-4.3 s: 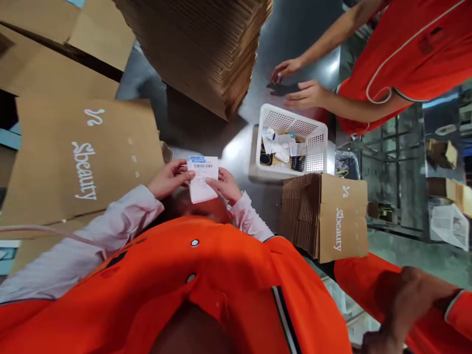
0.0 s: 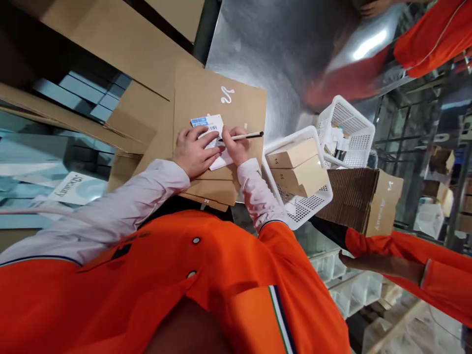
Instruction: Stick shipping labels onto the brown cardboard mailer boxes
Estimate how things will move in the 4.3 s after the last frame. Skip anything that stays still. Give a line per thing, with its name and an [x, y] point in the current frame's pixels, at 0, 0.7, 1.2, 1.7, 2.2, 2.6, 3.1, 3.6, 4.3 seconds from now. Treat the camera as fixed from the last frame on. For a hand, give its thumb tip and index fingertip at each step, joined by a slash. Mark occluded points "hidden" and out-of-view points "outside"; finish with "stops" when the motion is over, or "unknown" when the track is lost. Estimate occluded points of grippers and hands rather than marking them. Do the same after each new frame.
right hand: [224, 126]/[227, 142] [223, 125]/[229, 142] [223, 125]/[229, 141] [229, 124]/[232, 141] [226, 124]/[231, 140] [227, 124]/[231, 140] stops

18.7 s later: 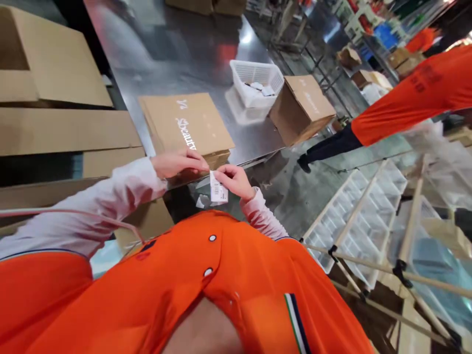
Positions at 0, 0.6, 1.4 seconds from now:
white shipping label: [218, 188] [213, 190] [204, 174]
left hand: [209, 169]/[205, 173] [200, 180]/[200, 181] [203, 166]/[204, 165]
right hand: [211, 173]/[215, 177] [204, 178]/[210, 181] [205, 168]/[208, 169]

